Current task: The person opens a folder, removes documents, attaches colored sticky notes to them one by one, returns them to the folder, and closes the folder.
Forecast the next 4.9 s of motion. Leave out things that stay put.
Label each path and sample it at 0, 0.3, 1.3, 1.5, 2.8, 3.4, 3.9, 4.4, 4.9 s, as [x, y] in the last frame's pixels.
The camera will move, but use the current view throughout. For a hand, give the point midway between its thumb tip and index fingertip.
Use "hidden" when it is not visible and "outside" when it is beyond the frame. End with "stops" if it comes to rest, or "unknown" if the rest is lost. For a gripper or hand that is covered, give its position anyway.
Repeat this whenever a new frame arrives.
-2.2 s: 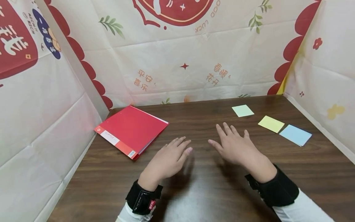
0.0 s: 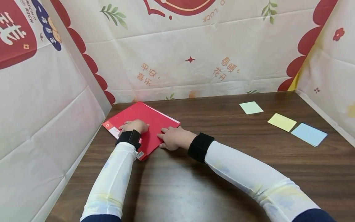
red clip folder: [144, 129] [150, 132] [187, 139] [193, 141] [213, 147] stops
left hand: [145, 126] [153, 127] [188, 137] [193, 140] [210, 149] [210, 148] [201, 136] [187, 137] unknown
right hand: [165, 142] [172, 147] [204, 163] [209, 161] [231, 175] [230, 173] [231, 141] [236, 140] [242, 143]

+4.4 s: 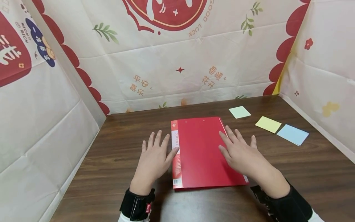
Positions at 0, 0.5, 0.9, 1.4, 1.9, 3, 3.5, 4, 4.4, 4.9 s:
red clip folder: [204, 151] [204, 151] [204, 151] [204, 151] [204, 150] [193, 143] [172, 150] [171, 150] [171, 152] [172, 153]
right hand: [225, 143] [230, 146] [231, 148] [233, 147] [233, 147] [225, 164] [224, 164] unknown

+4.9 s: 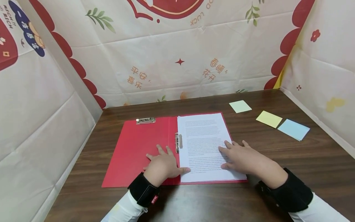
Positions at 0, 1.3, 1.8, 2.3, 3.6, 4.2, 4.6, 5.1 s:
right hand: [226, 159] [185, 140] [185, 146] [185, 147] [182, 124] [186, 125] [192, 152] [190, 165]

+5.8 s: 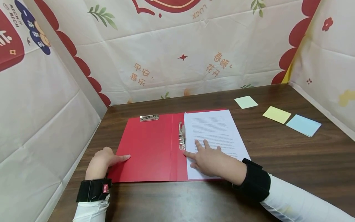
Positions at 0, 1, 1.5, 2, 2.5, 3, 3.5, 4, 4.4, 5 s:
red clip folder: [175, 146] [138, 145] [103, 142] stops
stack of printed white documents: [214, 143] [221, 143] [221, 142] [218, 143] [213, 146] [212, 147] [211, 147] [211, 147] [210, 147] [209, 145]
green sticky note pad: [246, 102] [246, 102] [246, 102] [246, 102] [246, 102] [246, 102] [246, 102] [246, 102] [244, 102] [236, 93]
left hand: [125, 158] [84, 135] [56, 121] [134, 125] [199, 141] [201, 151] [202, 153] [201, 154] [201, 149] [199, 144]
right hand: [194, 161] [200, 158] [198, 158] [196, 159] [199, 159] [227, 148] [229, 150] [252, 102] [253, 103] [248, 90]

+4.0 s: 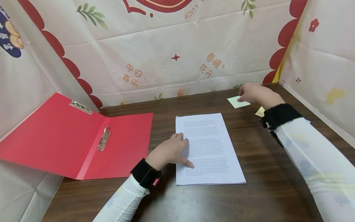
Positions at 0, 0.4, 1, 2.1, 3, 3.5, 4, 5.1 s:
green sticky note pad: [238, 102] [236, 101] [228, 92] [192, 128] [189, 132] [189, 135] [181, 128] [176, 126]
single green sticky note: hidden hidden hidden hidden hidden [189, 125] [208, 105] [211, 140]
left hand: [196, 154] [196, 149] [193, 145] [196, 113] [201, 125] [199, 126] [193, 117] [188, 116]
right hand: [244, 101] [246, 102] [241, 90] [199, 131] [200, 133] [202, 126] [220, 102] [214, 147]

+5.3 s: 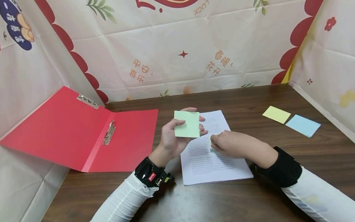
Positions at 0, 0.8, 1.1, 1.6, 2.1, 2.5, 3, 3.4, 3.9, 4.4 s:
green sticky note pad: [187, 124] [187, 110] [179, 98] [178, 105] [174, 106] stops
left hand: [196, 115] [189, 104] [180, 95] [176, 99] [194, 106] [219, 149] unknown
right hand: [220, 148] [231, 149] [234, 150] [235, 154] [234, 152] [231, 151] [218, 146] [219, 148] [222, 151] [230, 153]

